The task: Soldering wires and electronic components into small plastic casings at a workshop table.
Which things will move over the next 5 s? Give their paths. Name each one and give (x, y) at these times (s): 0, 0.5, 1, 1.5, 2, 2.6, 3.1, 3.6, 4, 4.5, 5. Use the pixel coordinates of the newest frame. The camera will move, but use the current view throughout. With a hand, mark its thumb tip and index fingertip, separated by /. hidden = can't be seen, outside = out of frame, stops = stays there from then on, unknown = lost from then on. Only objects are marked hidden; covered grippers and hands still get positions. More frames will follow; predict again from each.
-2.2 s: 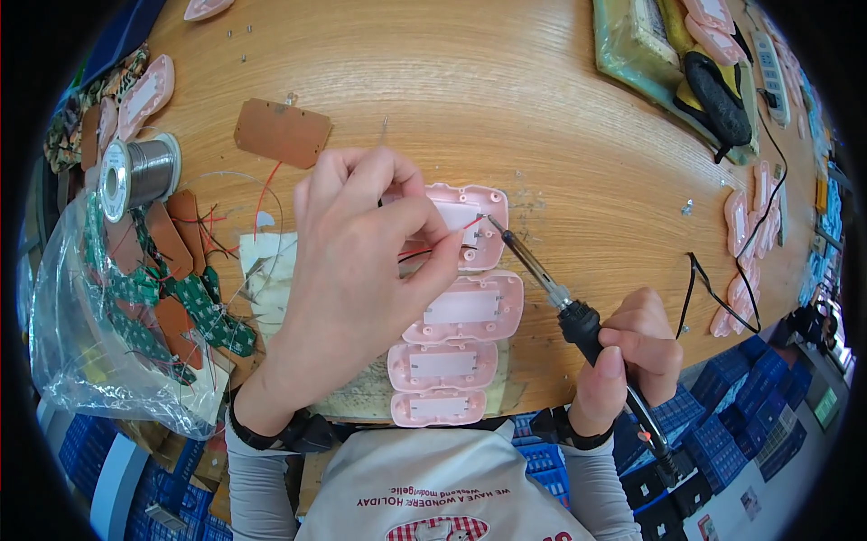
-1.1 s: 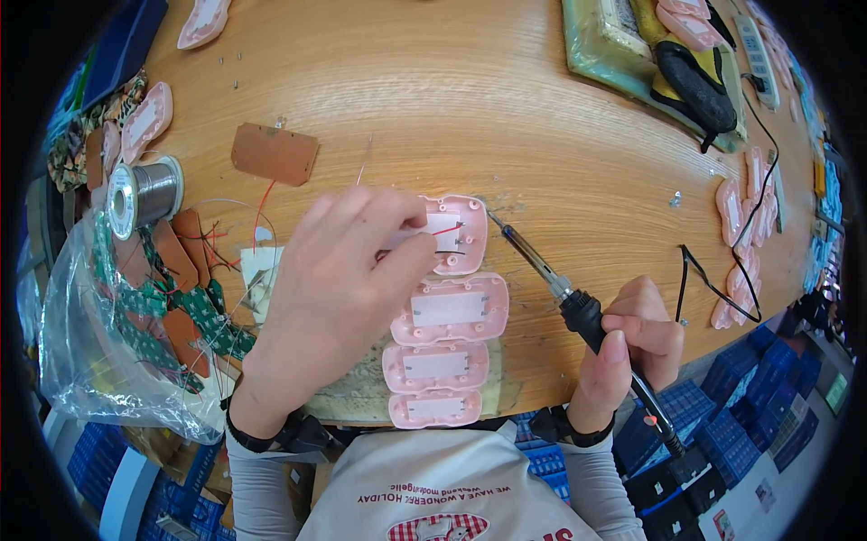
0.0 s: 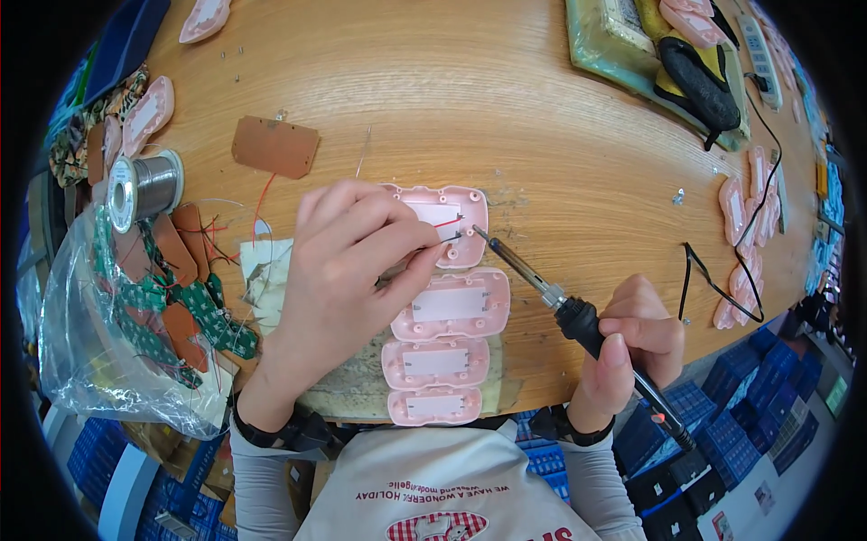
black soldering iron: (580, 322) (562, 323) (563, 323) (563, 323) (568, 321) (560, 322) (581, 321) (602, 303) (611, 300) (611, 294) (620, 295)
left hand: (426, 249)/(422, 243) (425, 250)/(420, 244) (419, 251)/(420, 244) (419, 251)/(420, 244) (417, 250)/(415, 243) (423, 249)/(418, 243) (420, 247)/(418, 240) (429, 246)/(422, 241) (247, 263)/(242, 244) (211, 285)/(185, 264) (190, 317)/(158, 285)
right hand: (598, 332)/(617, 327) (580, 333)/(598, 328) (580, 335)/(596, 329) (582, 334)/(598, 330) (584, 334)/(603, 329) (578, 332)/(596, 327) (607, 341)/(617, 334) (632, 317)/(632, 314) (641, 307)/(641, 311) (639, 302)/(642, 309) (650, 303)/(649, 310)

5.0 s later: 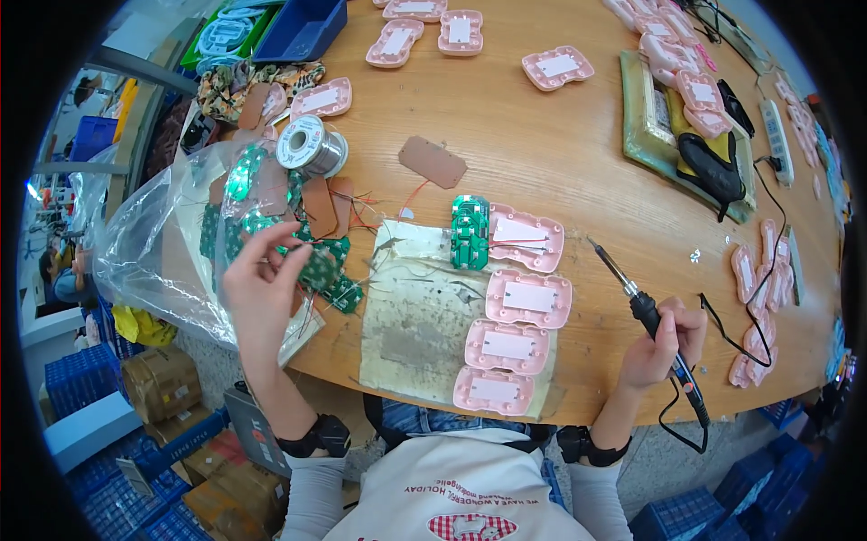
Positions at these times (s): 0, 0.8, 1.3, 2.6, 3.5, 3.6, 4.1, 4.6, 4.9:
black soldering iron: (646, 310) (643, 308) (638, 303) (643, 350) (608, 364) (609, 364) (606, 365) (614, 365) (620, 363)
green circuit board with wires: (287, 246) (392, 329) (405, 333) hidden (501, 325) stops
left hand: (307, 261)/(292, 223) (372, 362)/(381, 336) (436, 342)/(422, 324) (529, 311)/(532, 303) (523, 311)/(526, 309) (522, 310)/(527, 307) (523, 312)/(527, 307) (525, 313)/(527, 307) (527, 320)/(530, 304)
right hand: (667, 313)/(667, 323) (666, 314)/(665, 320) (662, 304)/(662, 316) (664, 359)/(666, 358) (628, 374)/(633, 371) (623, 373)/(629, 369) (617, 377)/(628, 368) (630, 381)/(635, 375) (639, 376)/(641, 373)

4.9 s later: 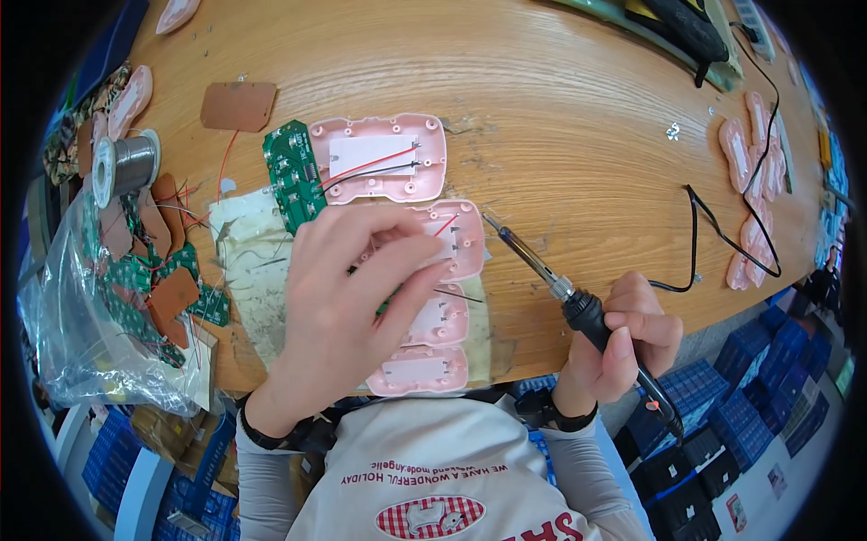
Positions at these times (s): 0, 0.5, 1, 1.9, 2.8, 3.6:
black soldering iron: (585, 314) (583, 314) (580, 315) (564, 317) (563, 315) (571, 317)
left hand: (429, 274)/(422, 254) (419, 258)/(412, 242) (417, 252)/(420, 245) (421, 257)/(425, 248) stops

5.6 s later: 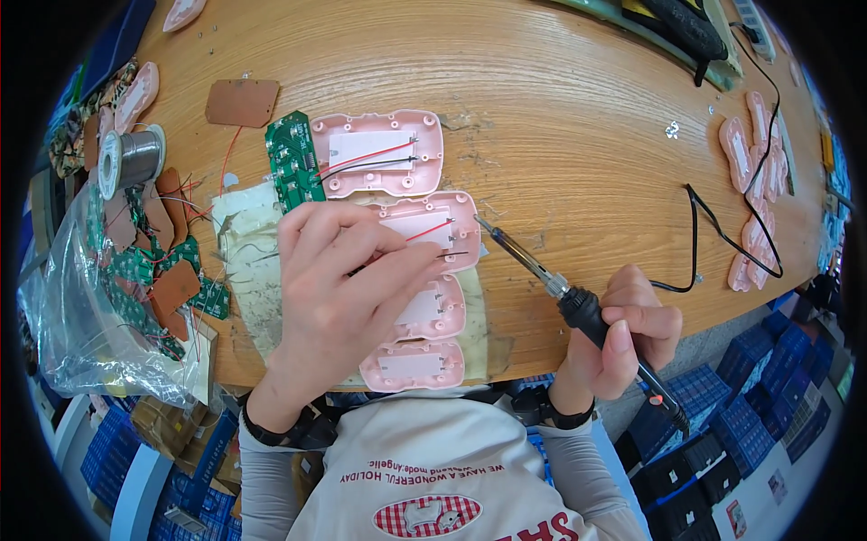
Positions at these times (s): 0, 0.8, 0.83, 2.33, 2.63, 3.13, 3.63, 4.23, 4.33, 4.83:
black soldering iron: hidden (570, 319) (570, 319) (560, 320) (562, 318) (566, 316) (580, 316) (582, 303) stops
green circuit board with wires: hidden (386, 292) (387, 292) (387, 289) (386, 287) (386, 287) (353, 284) (353, 276) stops
green circuit board with wires: (173, 287) (173, 287) (173, 287) (173, 287) (173, 287) (173, 287) (173, 287) (181, 280) (183, 276) (148, 288)
left hand: (419, 271)/(423, 255) (415, 266)/(413, 261) (416, 266)/(413, 262) (418, 264)/(411, 261) (415, 262)/(412, 258) (417, 260)/(414, 256) (376, 281)/(365, 261) (198, 294)/(165, 268) (199, 289)/(168, 266) (149, 277)/(133, 285)

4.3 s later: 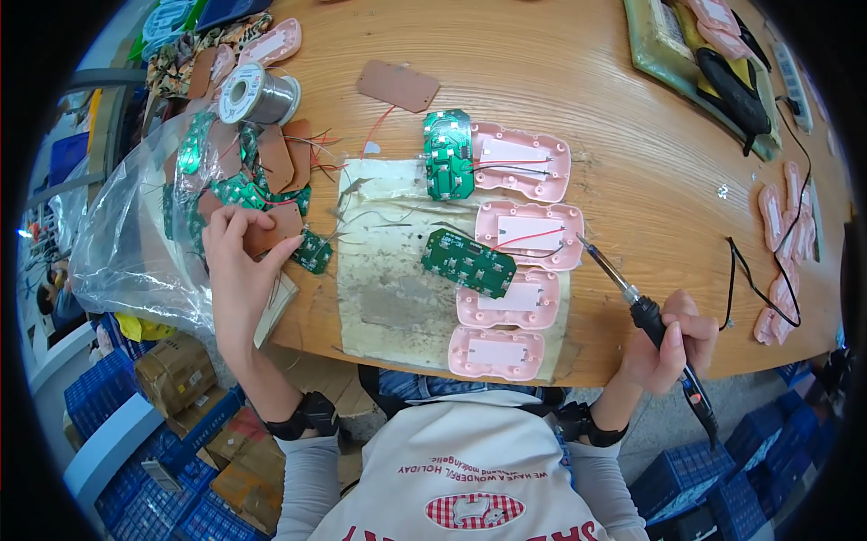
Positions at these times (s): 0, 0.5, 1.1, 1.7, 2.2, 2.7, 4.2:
black soldering iron: (649, 316) (647, 316) (649, 315) (647, 313) (646, 314) (647, 315) (621, 358)
green circuit board with wires: (274, 227) (238, 225) (382, 304) (403, 308) (402, 313) (379, 305) hidden
left hand: (288, 245)/(262, 213) (244, 214)/(223, 216) (383, 313)/(391, 305) (380, 280)/(333, 238) (402, 314)/(360, 265) (407, 328)/(389, 275) (499, 311)/(501, 301)
right hand: (672, 331)/(671, 327) (673, 328)/(671, 329) (678, 328)/(674, 328) (673, 322)/(671, 326) (671, 324)/(670, 328) (671, 323)/(671, 326) (640, 368)/(647, 361)

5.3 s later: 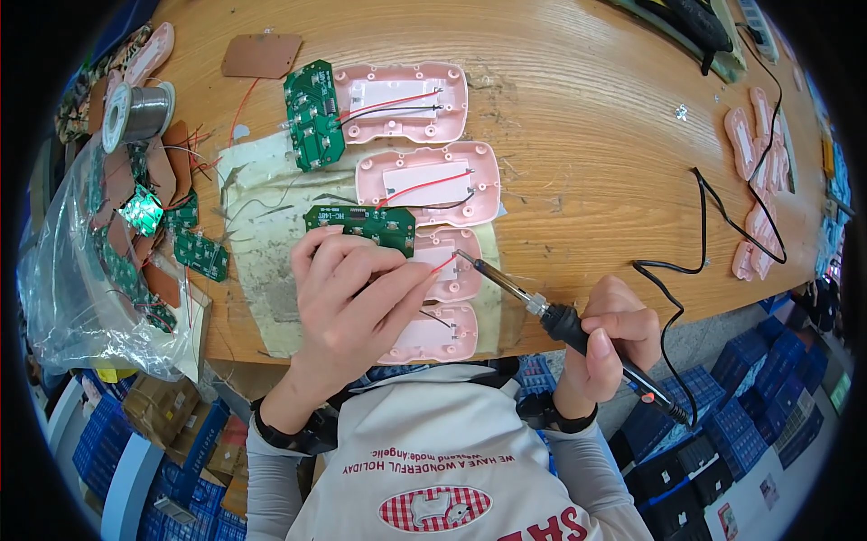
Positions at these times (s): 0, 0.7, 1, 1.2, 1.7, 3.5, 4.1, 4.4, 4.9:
black soldering iron: (565, 325) (576, 333) (576, 336) (576, 337) (576, 339) (553, 356) (550, 358) (559, 358) (569, 355)
left hand: (418, 283)/(418, 273) (420, 279)/(417, 273) (419, 281)/(416, 273) (422, 289)/(419, 274) (415, 320)/(424, 311) (415, 297)/(421, 298) stops

